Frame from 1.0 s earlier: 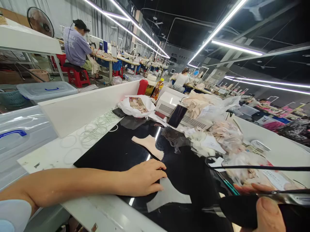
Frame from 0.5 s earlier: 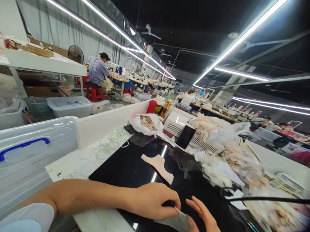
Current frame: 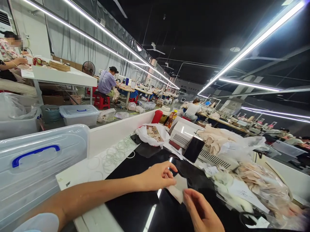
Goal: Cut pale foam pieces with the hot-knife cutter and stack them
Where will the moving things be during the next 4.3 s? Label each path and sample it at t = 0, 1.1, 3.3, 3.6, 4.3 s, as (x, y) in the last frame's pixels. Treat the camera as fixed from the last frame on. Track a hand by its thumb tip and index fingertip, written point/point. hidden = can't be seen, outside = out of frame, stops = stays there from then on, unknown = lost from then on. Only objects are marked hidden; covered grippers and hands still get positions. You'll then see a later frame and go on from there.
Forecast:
thin pale foam piece: (178, 188) (166, 178) (167, 173) stops
left hand: (176, 186)/(176, 175) (163, 174)/(161, 175) outside outside outside

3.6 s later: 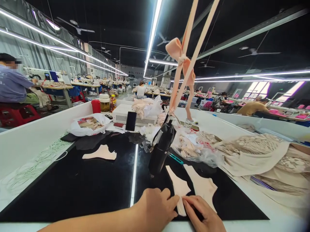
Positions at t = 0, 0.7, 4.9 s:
thin pale foam piece: (179, 186) (189, 168) (122, 189)
left hand: (175, 216)/(176, 202) (178, 217)/(173, 205) (111, 185)/(114, 190)
right hand: (185, 204)/(181, 200) (201, 166)/(198, 165) unknown

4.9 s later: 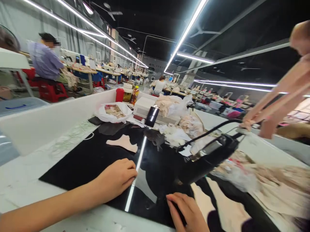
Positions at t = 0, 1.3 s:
left hand: (134, 176)/(135, 182) (133, 180)/(142, 187)

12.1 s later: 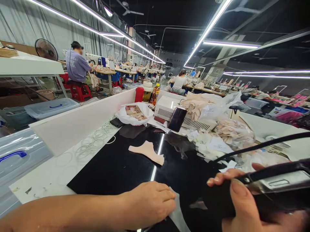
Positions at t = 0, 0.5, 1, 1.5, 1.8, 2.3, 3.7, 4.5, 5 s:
black hot-knife cutter: (266, 190) (248, 178) (251, 178) (255, 178) (253, 178) (252, 178) (238, 171) (254, 183) (285, 214)
thin pale foam piece: (177, 213) (178, 213) (178, 213) (178, 212) (178, 212) (179, 212) (178, 211) (178, 210) (181, 218)
right hand: (225, 174)/(250, 164) (208, 170)/(233, 165) (211, 169)/(235, 166) (214, 167)/(237, 164) (213, 168)/(236, 165) (210, 167)/(235, 166) (205, 162)/(225, 160) (218, 168)/(238, 163) unknown

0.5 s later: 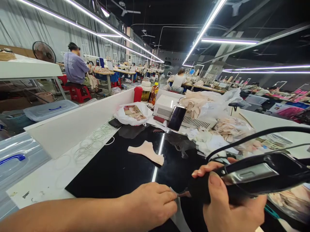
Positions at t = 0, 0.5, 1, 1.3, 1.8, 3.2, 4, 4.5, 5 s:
black hot-knife cutter: (249, 177) (253, 178) (256, 177) (255, 178) (254, 177) (239, 170) (256, 182) (289, 215) outside
thin pale foam piece: (178, 214) (179, 214) (179, 214) (179, 214) (179, 214) (179, 212) (179, 211) (182, 219) (185, 223)
right hand: (208, 170)/(234, 164) (211, 169)/(235, 165) (214, 167)/(237, 163) (213, 168)/(237, 164) (210, 167)/(236, 165) (205, 162)/(225, 159) (218, 168)/(239, 162) unknown

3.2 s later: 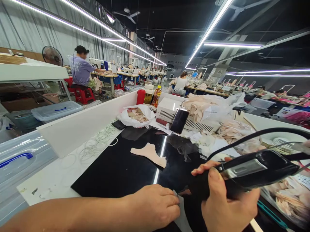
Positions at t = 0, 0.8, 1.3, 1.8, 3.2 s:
black hot-knife cutter: (242, 174) (259, 186) (292, 220) outside outside
thin pale foam piece: (181, 215) (182, 214) (185, 222) (187, 226) (169, 199)
left hand: (173, 211)/(177, 214) (173, 212)/(175, 214) (172, 213)/(178, 215) (176, 215)/(180, 215) outside
right hand: (207, 164)/(229, 163) (220, 171)/(242, 166) unknown

